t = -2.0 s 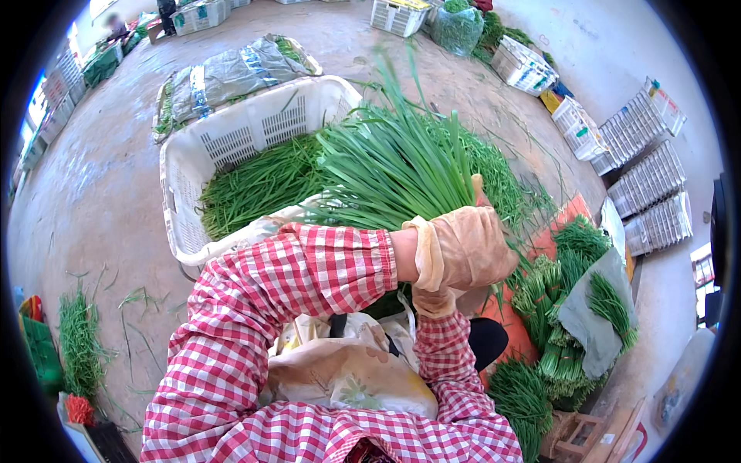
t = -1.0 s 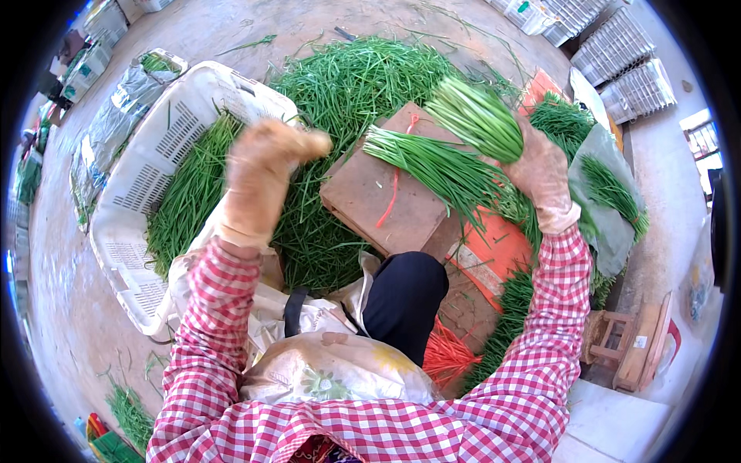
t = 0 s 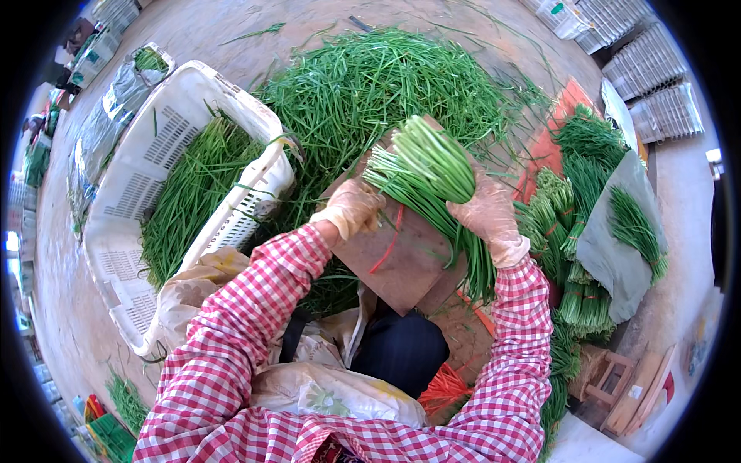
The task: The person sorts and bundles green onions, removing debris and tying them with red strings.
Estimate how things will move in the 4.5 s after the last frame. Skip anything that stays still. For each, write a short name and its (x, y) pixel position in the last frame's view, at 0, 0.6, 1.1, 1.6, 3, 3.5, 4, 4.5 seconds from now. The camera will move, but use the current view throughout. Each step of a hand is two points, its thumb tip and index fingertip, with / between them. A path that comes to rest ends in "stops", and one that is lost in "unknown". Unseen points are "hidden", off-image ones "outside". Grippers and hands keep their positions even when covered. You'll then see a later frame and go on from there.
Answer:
trimmed bunch of green onions: (454, 185) (433, 193) (436, 198) (443, 187) (474, 201) stops
white plastic crate of green onions: (189, 197) (189, 197) (189, 197) (189, 197) (195, 213) (194, 207) (202, 198) (197, 202)
large bunch of untrimmed green onions: hidden hidden hidden hidden hidden hidden (210, 162) (209, 191)
left hand: (385, 199)/(376, 210) (192, 169)/(188, 172) (121, 382)/(124, 387) (106, 286)/(112, 289) (175, 271)/(181, 274) (193, 132)/(193, 127) (225, 155)/(207, 144) (229, 175)/(221, 158)
right hand: (451, 198)/(462, 166) (399, 226)/(419, 156) (408, 215)/(429, 163) (404, 207)/(430, 142) (274, 146)/(281, 130) (269, 153)/(269, 142) (266, 158)/(265, 146) (272, 156)/(272, 147)

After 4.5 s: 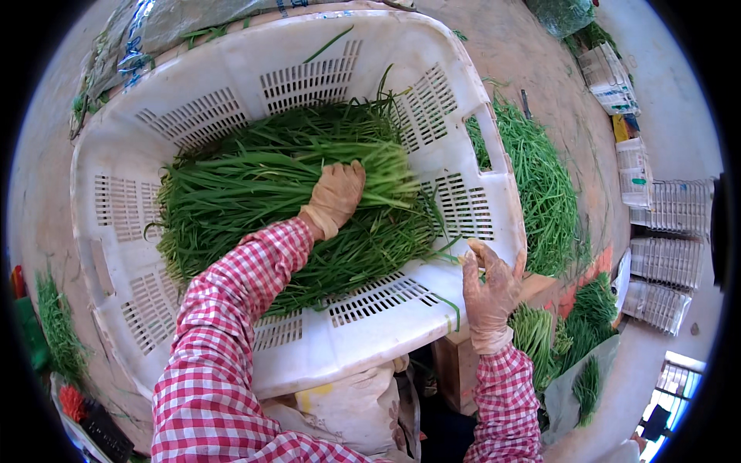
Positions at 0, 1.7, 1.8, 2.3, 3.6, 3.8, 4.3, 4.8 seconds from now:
white plastic crate of green onions: (301, 203) (249, 209) (274, 189) stops
large bunch of untrimmed green onions: (307, 179) (30, 162) (54, 243) (450, 453) outside outside (282, 438) outside
right hand: (472, 258)/(477, 246) (538, 247)/(532, 221) (649, 339)/(648, 261) (475, 459)/(459, 449) outside outside (604, 438)/(603, 436) outside/(410, 453)

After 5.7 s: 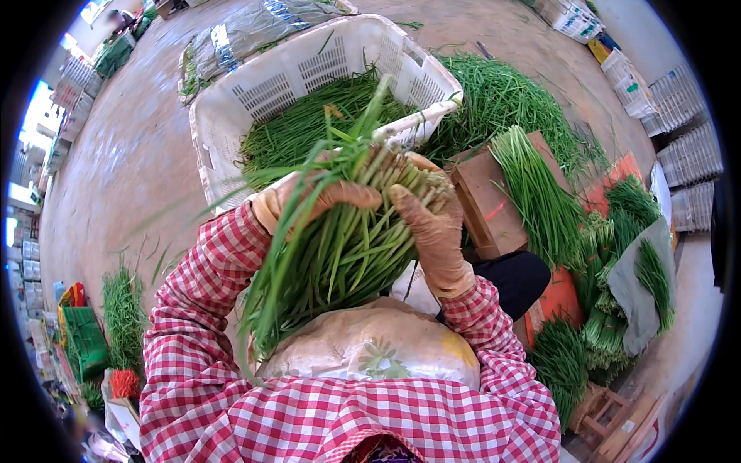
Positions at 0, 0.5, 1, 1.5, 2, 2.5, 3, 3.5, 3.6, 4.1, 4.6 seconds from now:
large bunch of untrimmed green onions: (342, 249) (353, 247) (347, 252) (342, 287) (331, 274) (344, 251) (364, 261) (353, 251) (354, 250) (359, 252) (360, 254)
small bunch of untrimmed green onions: (307, 214) (311, 215) (273, 224) (101, 283) (166, 76) (285, 150) (285, 150) (285, 150) (285, 150) hidden hidden
left hand: (334, 194)/(373, 166) (360, 190)/(360, 156) (312, 190)/(315, 171) (41, 260)/(46, 257) (194, 58)/(187, 46) (270, 161)/(269, 143) (345, 316)/(378, 270) (340, 308)/(351, 271) (336, 305)/(349, 270) (336, 293)/(355, 261) (328, 294)/(355, 269)
right hand: (399, 194)/(416, 161) (397, 186)/(403, 165) (390, 182)/(393, 161) (428, 194)/(427, 183) (415, 207)/(418, 196) (416, 181)/(407, 173) (415, 175)/(404, 172) (412, 238)/(406, 214) (405, 247)/(404, 219) (418, 204)/(420, 180) (454, 204)/(444, 182)

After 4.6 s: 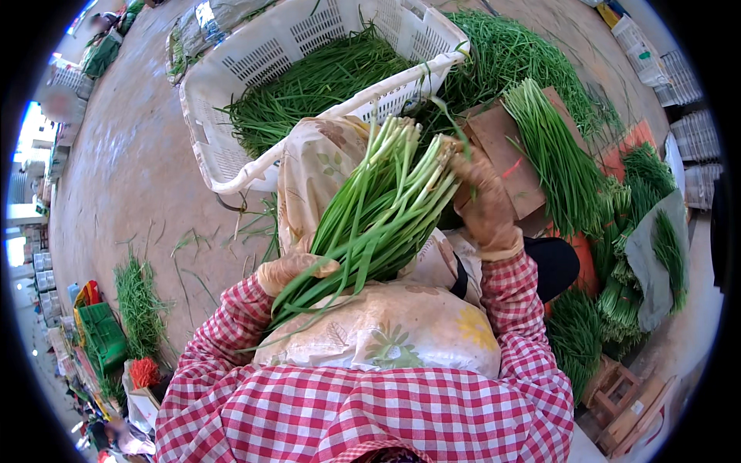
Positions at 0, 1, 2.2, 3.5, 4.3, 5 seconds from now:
large bunch of untrimmed green onions: (365, 220) (358, 215) (323, 213) (335, 210) (322, 212) (308, 222)
left hand: (331, 266)/(361, 236) (324, 262)/(334, 237) (294, 248)/(305, 222) (301, 263)/(311, 240) (280, 250)/(306, 241) (265, 246)/(295, 229)
right hand: (468, 161)/(456, 137) (436, 92)/(432, 96) (406, 163)/(410, 150) (382, 107)/(389, 113) (446, 52)/(446, 46) (362, 213)/(353, 152)

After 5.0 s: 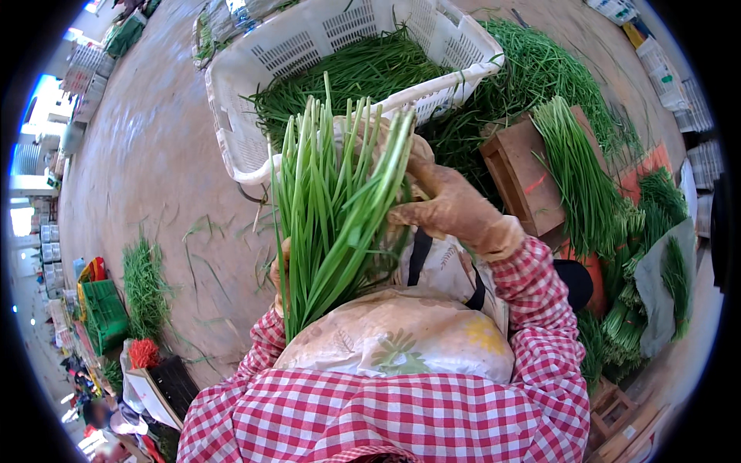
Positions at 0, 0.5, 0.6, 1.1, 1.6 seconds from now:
large bunch of untrimmed green onions: (330, 220) (338, 221) (341, 217) (368, 206) (370, 219)
left hand: (284, 241)/(316, 226) (292, 247)/(327, 230) (291, 247)/(326, 230) (339, 243)/(352, 215) (323, 220)/(360, 217)
right hand: (392, 217)/(384, 154) (505, 111)/(498, 107) (541, 90)/(530, 81) (406, 148)/(407, 125) (403, 180)/(402, 169)

